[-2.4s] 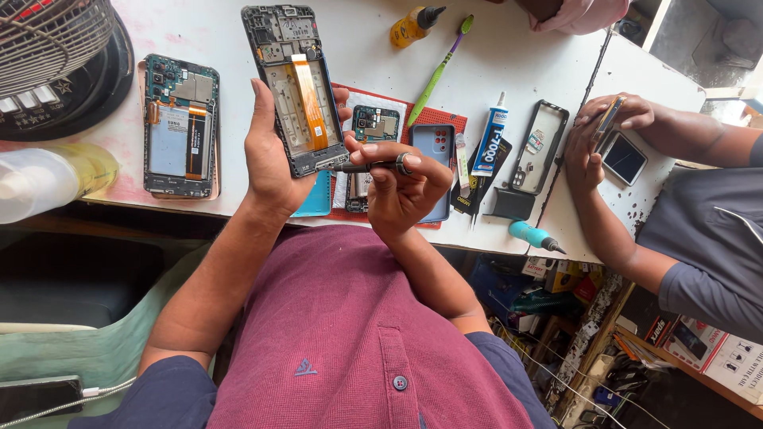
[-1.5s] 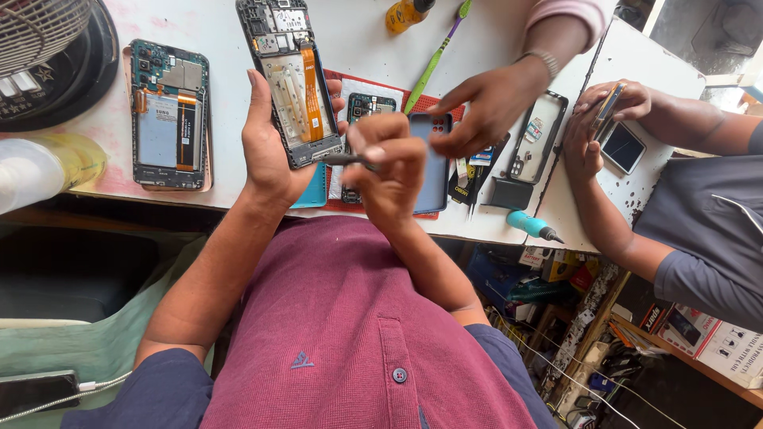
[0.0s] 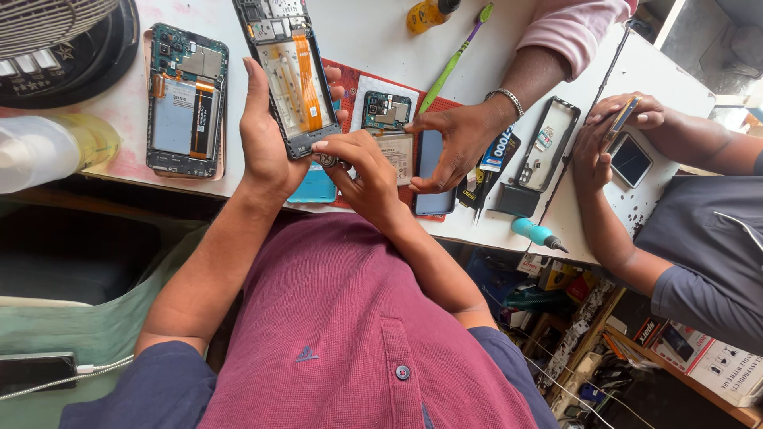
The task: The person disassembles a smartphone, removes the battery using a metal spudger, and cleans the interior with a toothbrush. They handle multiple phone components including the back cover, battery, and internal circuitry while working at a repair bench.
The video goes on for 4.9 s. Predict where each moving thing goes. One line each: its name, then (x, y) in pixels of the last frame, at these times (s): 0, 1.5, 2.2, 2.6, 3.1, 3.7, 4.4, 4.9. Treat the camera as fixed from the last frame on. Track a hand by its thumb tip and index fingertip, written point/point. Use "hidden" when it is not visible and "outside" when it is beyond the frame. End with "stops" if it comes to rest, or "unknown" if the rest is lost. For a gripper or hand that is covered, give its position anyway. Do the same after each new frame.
phone chassis with orange flex cable: (290, 74) (314, 82) (309, 81) (310, 81) (313, 79) (308, 77) (298, 73) (309, 72)
black precision screwdriver: (328, 158) (370, 143) (359, 146) (360, 143) (362, 138) (380, 129) (345, 149) (340, 149)
small black speaker cover: (310, 143) (326, 155) (323, 154) (325, 154) (330, 152) (328, 149) (313, 152) (315, 153)
left hand: (239, 64)/(311, 55) (265, 70)/(340, 67) (266, 72)/(334, 68) (269, 72)/(335, 69) (272, 70)/(339, 67) (268, 70)/(335, 66) (265, 79)/(321, 59) (287, 91)/(315, 57)
right hand: (320, 160)/(322, 144) (380, 147)/(418, 127) (367, 163)/(390, 141) (380, 149)/(393, 132) (383, 149)/(390, 134) (404, 131)/(417, 107) (322, 150)/(327, 123) (322, 151)/(326, 121)

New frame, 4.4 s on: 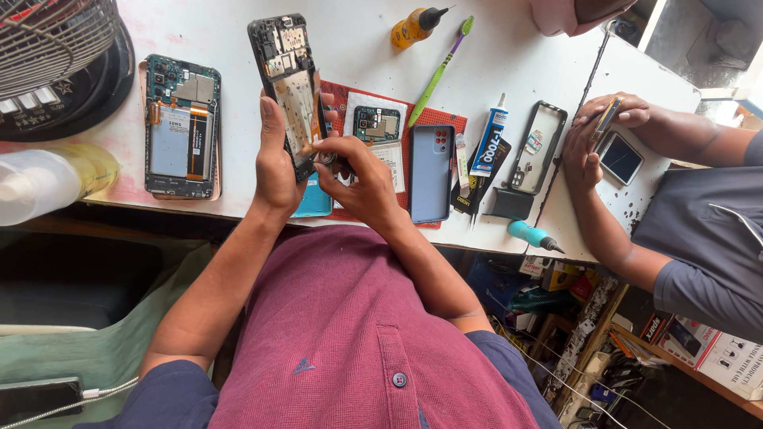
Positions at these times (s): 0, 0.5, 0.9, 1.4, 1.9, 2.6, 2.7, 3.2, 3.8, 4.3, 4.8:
phone chassis with orange flex cable: (290, 95) (300, 94) (304, 103) (266, 88) (287, 95) (293, 94) (293, 95) (300, 100) (300, 96) (286, 93) (277, 93)
black precision screwdriver: (337, 164) (333, 164) (337, 163) (332, 174) (377, 156) (369, 163) (366, 164) (367, 168) (366, 161) (378, 128) (351, 157)
small black speaker cover: (306, 168) (308, 169) (310, 170) (293, 155) (306, 163) (310, 163) (310, 164) (314, 167) (315, 165) (307, 161) (302, 158)
left hand: (259, 102)/(311, 81) (280, 112)/(305, 80) (280, 107)/(309, 89) (233, 92)/(283, 69) (240, 85)/(317, 82) (248, 87)/(320, 81) (249, 87)/(319, 81) (256, 89)/(326, 87) (257, 88)/(328, 87) (242, 86)/(314, 79) (233, 89)/(301, 76)
right hand: (316, 166)/(319, 140) (316, 167)/(319, 139) (318, 170)/(322, 141) (325, 184)/(320, 157) (384, 156)/(419, 143) (352, 169)/(392, 155) (358, 177)/(385, 159) (385, 175)/(390, 159) (386, 167)/(395, 150) (375, 146)/(386, 115) (329, 159)/(339, 131)

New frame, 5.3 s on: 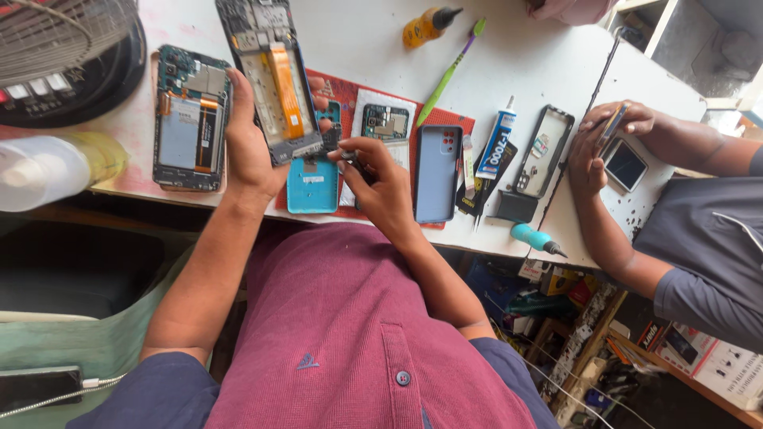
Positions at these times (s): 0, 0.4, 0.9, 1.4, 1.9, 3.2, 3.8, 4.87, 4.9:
phone chassis with orange flex cable: (272, 79) (294, 87) (307, 92) (312, 85) (325, 88) (320, 80) (311, 76) stops
black precision screwdriver: (359, 167) (365, 158) (372, 146) (469, 175) (436, 173) (481, 143) (479, 159) stops
small black speaker cover: (298, 148) (312, 162) (341, 162) (450, 169) hidden hidden (465, 170) stops
green and purple toothbrush: (451, 72) (451, 72) (451, 72) (451, 72) (451, 72) (451, 72) (434, 160) (382, 195) (392, 188)
small green circuit board with wire: hidden hidden (316, 163) (328, 158) (338, 161) (334, 155) (336, 149) (349, 148) (348, 151)
left hand: (226, 72)/(296, 63) (252, 80)/(319, 74) (262, 75)/(331, 78) (271, 71)/(343, 77) (285, 73)/(355, 80) (277, 64)/(350, 74) (267, 65)/(342, 66) (273, 75)/(345, 62) (273, 76)/(344, 62)
right hand: (338, 165)/(341, 141) (315, 172)/(320, 141) (343, 176)/(357, 132) (439, 184)/(461, 163) (416, 168)/(424, 153) (450, 137)/(457, 126) (432, 193)/(444, 176) (395, 208)/(392, 183) (396, 207)/(394, 182)

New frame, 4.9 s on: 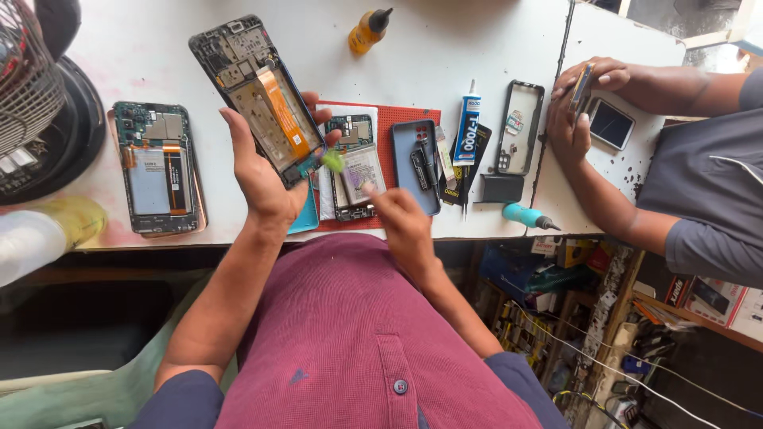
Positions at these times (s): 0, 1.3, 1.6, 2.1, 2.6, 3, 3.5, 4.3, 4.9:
green and purple toothbrush: (367, 191) (367, 184) (352, 204) (355, 183) (343, 199) (336, 203) (367, 183) (358, 191) (344, 194)
small green circuit board with wire: (308, 166) (304, 158) (308, 165) (299, 155) (310, 157) (314, 154) (308, 155) (314, 161) (320, 155)
left hand: (215, 109)/(286, 80) (212, 108)/(282, 81) (209, 112)/(280, 82) (210, 102)/(282, 78) (223, 101)/(289, 78) (221, 106)/(283, 75) (215, 95)/(286, 75) (229, 104)/(292, 79) (231, 110)/(288, 80)
right hand: (374, 209)/(365, 185) (376, 213)/(360, 190) (373, 209)/(360, 189) (370, 211)/(357, 188) (370, 205)/(356, 185) (364, 207)/(349, 185) (370, 202)/(365, 179) (373, 202)/(362, 179) (366, 207)/(354, 184)

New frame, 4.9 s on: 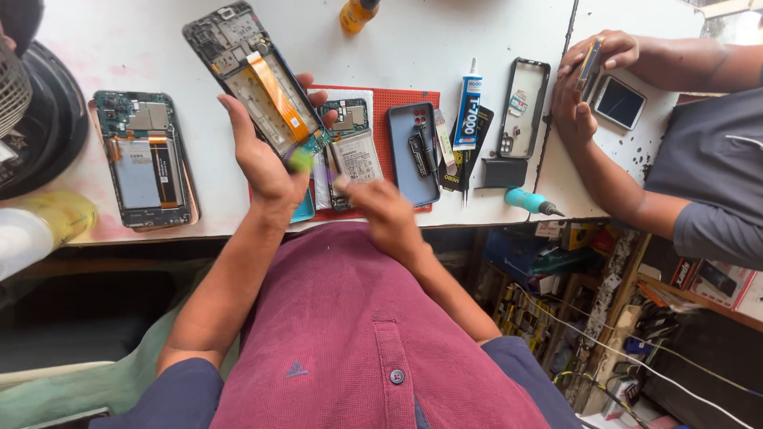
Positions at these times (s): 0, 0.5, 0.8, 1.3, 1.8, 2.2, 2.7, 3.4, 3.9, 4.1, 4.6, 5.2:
phone chassis with orange flex cable: (255, 86) (250, 84) (256, 91) (275, 95) (287, 92) (290, 95) (293, 99) (301, 104) (302, 107) (301, 109) (305, 105) (316, 125)
green and purple toothbrush: (340, 184) (359, 162) (368, 171) (434, 85) stops
small green circuit board with wire: (312, 143) (301, 145) (303, 153) (311, 161) (315, 163) (315, 166) (315, 167) (321, 170) (322, 171) (338, 156) (371, 126) (427, 97)
left hand: (215, 99)/(275, 65) (208, 94)/(275, 68) (209, 94)/(277, 68) (230, 90)/(301, 80) (252, 94)/(310, 81) (261, 93)/(314, 86) (263, 94)/(312, 85) (263, 93)/(323, 91) (264, 94)/(324, 91) (258, 93)/(322, 88) (267, 91)/(325, 89) (324, 133)/(307, 82)
right hand: (363, 195)/(350, 172) (368, 193)/(358, 179) (385, 178)/(376, 169) (421, 111)/(425, 94) (334, 159)/(333, 147) (334, 163)/(331, 151) (332, 163)/(329, 152) (336, 185)/(342, 166) (339, 180)/(339, 165) (350, 166)/(350, 152) (384, 137)/(378, 129) (435, 103)/(429, 99)

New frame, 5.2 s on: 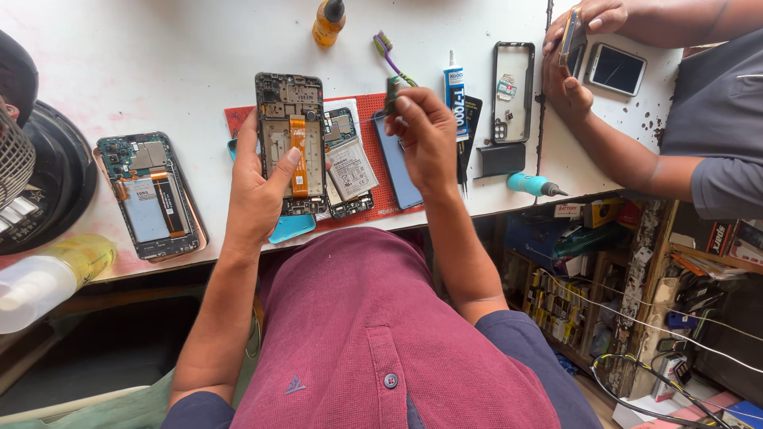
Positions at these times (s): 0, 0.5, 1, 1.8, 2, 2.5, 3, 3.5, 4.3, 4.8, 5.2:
phone chassis with orange flex cable: (292, 143) (317, 147) (385, 145) (392, 142) (390, 149) stops
green and purple toothbrush: (407, 79) (407, 79) (407, 79) (407, 79) (407, 79) (408, 82) (371, 167) (336, 172) (342, 172) (360, 165) (351, 179)
small green circuit board with wire: (393, 97) (538, 110) (529, 143) (479, 141) (409, 148) (330, 131) (304, 129) (304, 123) (311, 126) (310, 147) (311, 141)
left hand: (297, 149)/(274, 105) (308, 151)/(305, 120) (394, 162)/(372, 122) (389, 164)/(361, 128) (384, 164)/(374, 118) (302, 120)/(328, 107) (274, 119)/(302, 99) (276, 119)/(302, 104) (284, 124)/(307, 111) (286, 130)/(312, 118) (288, 130)/(313, 119)
right hand: (403, 102)/(396, 98) (543, 119)/(537, 114) (534, 152)/(529, 149) (484, 150)/(481, 147) (429, 143)/(421, 143) (426, 109)/(431, 90) (382, 193)/(378, 162) (364, 191)/(346, 162) (366, 189)/(352, 161) (368, 188)/(357, 160) (370, 194)/(358, 165)

